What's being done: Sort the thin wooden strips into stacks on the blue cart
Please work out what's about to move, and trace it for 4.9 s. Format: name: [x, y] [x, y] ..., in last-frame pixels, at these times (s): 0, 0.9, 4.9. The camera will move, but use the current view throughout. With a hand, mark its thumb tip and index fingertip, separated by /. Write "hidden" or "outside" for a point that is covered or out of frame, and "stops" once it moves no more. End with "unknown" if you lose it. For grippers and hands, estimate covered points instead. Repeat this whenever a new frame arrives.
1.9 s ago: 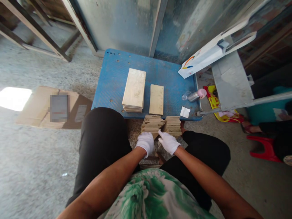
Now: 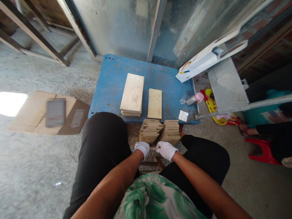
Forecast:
thin wooden strip: [153, 148] [157, 135] [155, 104]
right hand: [157, 151]/[157, 149] [156, 150]/[161, 135] [148, 100]/[163, 98]

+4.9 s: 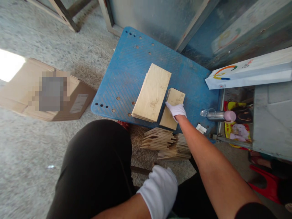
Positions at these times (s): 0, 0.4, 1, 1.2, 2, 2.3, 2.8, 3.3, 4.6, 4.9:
right hand: [166, 103]/[184, 105] [167, 108]/[173, 109] [169, 142]/[170, 137] [164, 146]/[165, 141] [163, 148]/[163, 142] [163, 149]/[163, 142] [162, 148]/[163, 143] [163, 148]/[163, 143] [162, 154]/[160, 149] [163, 154]/[161, 149]

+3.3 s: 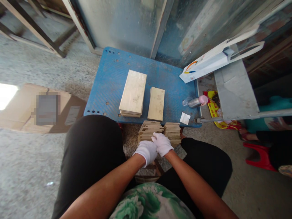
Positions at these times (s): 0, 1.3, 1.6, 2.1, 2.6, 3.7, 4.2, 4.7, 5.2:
left hand: [158, 151]/[155, 148] [154, 159]/[152, 144] [154, 159]/[152, 145] [154, 161]/[153, 143] [157, 160]/[155, 151] [145, 145]/[141, 146] [143, 143]/[141, 144] [143, 144]/[140, 144] [140, 145]/[139, 144]
right hand: [153, 137]/[153, 135] [151, 141]/[151, 138] [152, 140]/[151, 138] [151, 141]/[151, 138] [149, 140]/[149, 138] [158, 138]/[158, 140] [158, 139]/[158, 138] [157, 141]/[157, 142] [155, 146]/[156, 146]

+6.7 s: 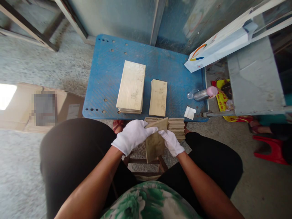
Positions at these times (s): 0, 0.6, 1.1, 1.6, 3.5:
thin wooden strip: [156, 139] [160, 132] [156, 125] [155, 123] [168, 100]
left hand: [156, 128]/[147, 134] [163, 128]/[163, 130] [159, 123]/[157, 129] [156, 128]/[157, 126] [168, 140]/[165, 142]
right hand: [160, 131]/[156, 130] [166, 123]/[161, 121] [151, 133]/[166, 118] [145, 143]/[163, 118] [159, 99]/[177, 95]

